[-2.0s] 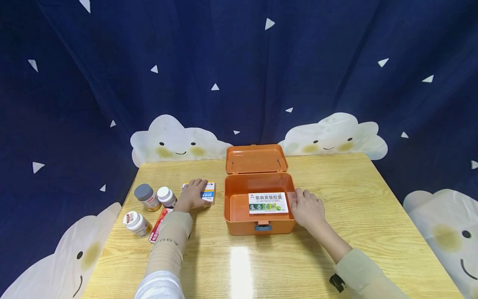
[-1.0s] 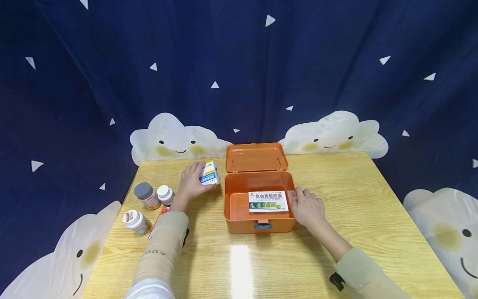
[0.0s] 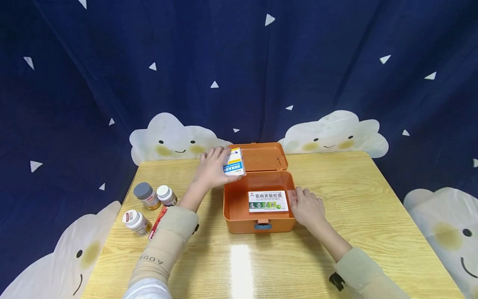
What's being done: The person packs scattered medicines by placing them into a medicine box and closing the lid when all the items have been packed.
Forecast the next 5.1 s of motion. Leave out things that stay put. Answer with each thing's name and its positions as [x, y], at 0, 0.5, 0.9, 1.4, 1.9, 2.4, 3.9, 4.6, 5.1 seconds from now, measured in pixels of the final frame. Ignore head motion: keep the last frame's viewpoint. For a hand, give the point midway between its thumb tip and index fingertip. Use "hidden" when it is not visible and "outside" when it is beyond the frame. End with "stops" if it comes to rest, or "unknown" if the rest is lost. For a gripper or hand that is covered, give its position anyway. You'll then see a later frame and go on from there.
white, blue and yellow medicine carton: [229, 163] [246, 168] [255, 175] [261, 183] [265, 187] [268, 192] [270, 198] stops
left hand: [237, 162] [255, 169] [266, 177] [273, 184] [280, 189] [282, 193] [284, 200] stops

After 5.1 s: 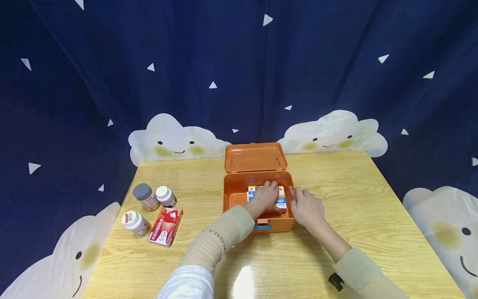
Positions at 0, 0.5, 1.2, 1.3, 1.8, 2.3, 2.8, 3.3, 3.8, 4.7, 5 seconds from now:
red medicine carton: [165, 226] [165, 226] [165, 226] [165, 226] [165, 226] [165, 226] [166, 225] [168, 223] [168, 222] [175, 221] [179, 215]
left hand: [282, 200] [281, 200] [262, 191] [257, 189] [226, 190] [194, 201] [176, 214] [175, 219] [173, 220] [179, 219] [183, 214]

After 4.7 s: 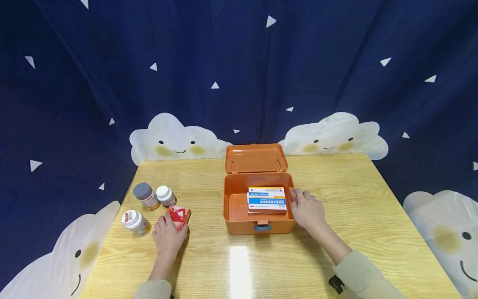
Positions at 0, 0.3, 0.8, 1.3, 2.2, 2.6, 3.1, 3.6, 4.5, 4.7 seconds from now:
red medicine carton: [175, 221] [179, 215] [186, 202] [198, 190] [233, 176] [247, 176] [259, 180] [268, 186] [272, 193] [272, 193]
left hand: [179, 219] [183, 213] [189, 201] [200, 190] [234, 175] [249, 177] [263, 181] [271, 187] [275, 194] [276, 195]

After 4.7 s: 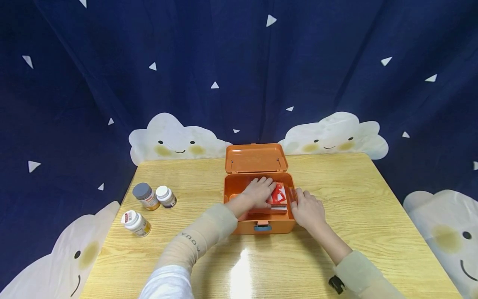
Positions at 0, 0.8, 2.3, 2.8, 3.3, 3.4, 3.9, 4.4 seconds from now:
left hand: [276, 195] [276, 196] [276, 195] [267, 187] [248, 181] [241, 180] [208, 185] [172, 197]

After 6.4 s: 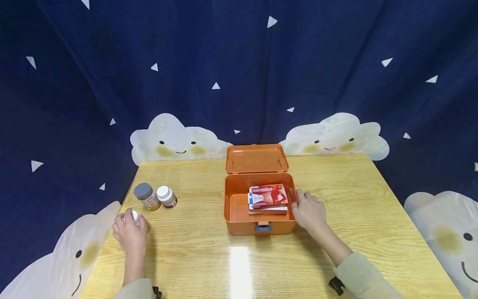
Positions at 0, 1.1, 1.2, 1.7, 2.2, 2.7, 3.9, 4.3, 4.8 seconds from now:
white pill bottle with a red sticker on its cap: [137, 221] [163, 206] [168, 202] [187, 189] [211, 178] [230, 176] [241, 187] hidden hidden
left hand: [137, 213] [166, 196] [169, 194] [190, 181] [213, 169] [234, 167] [248, 181] [248, 183] [247, 185]

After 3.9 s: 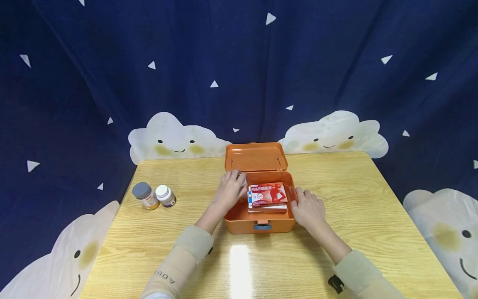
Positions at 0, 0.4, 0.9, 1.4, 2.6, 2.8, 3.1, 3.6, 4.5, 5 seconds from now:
left hand: [247, 179] [247, 182] [246, 184] [247, 186] [245, 178] [238, 173] [223, 168] [192, 165] [146, 179] [140, 188]

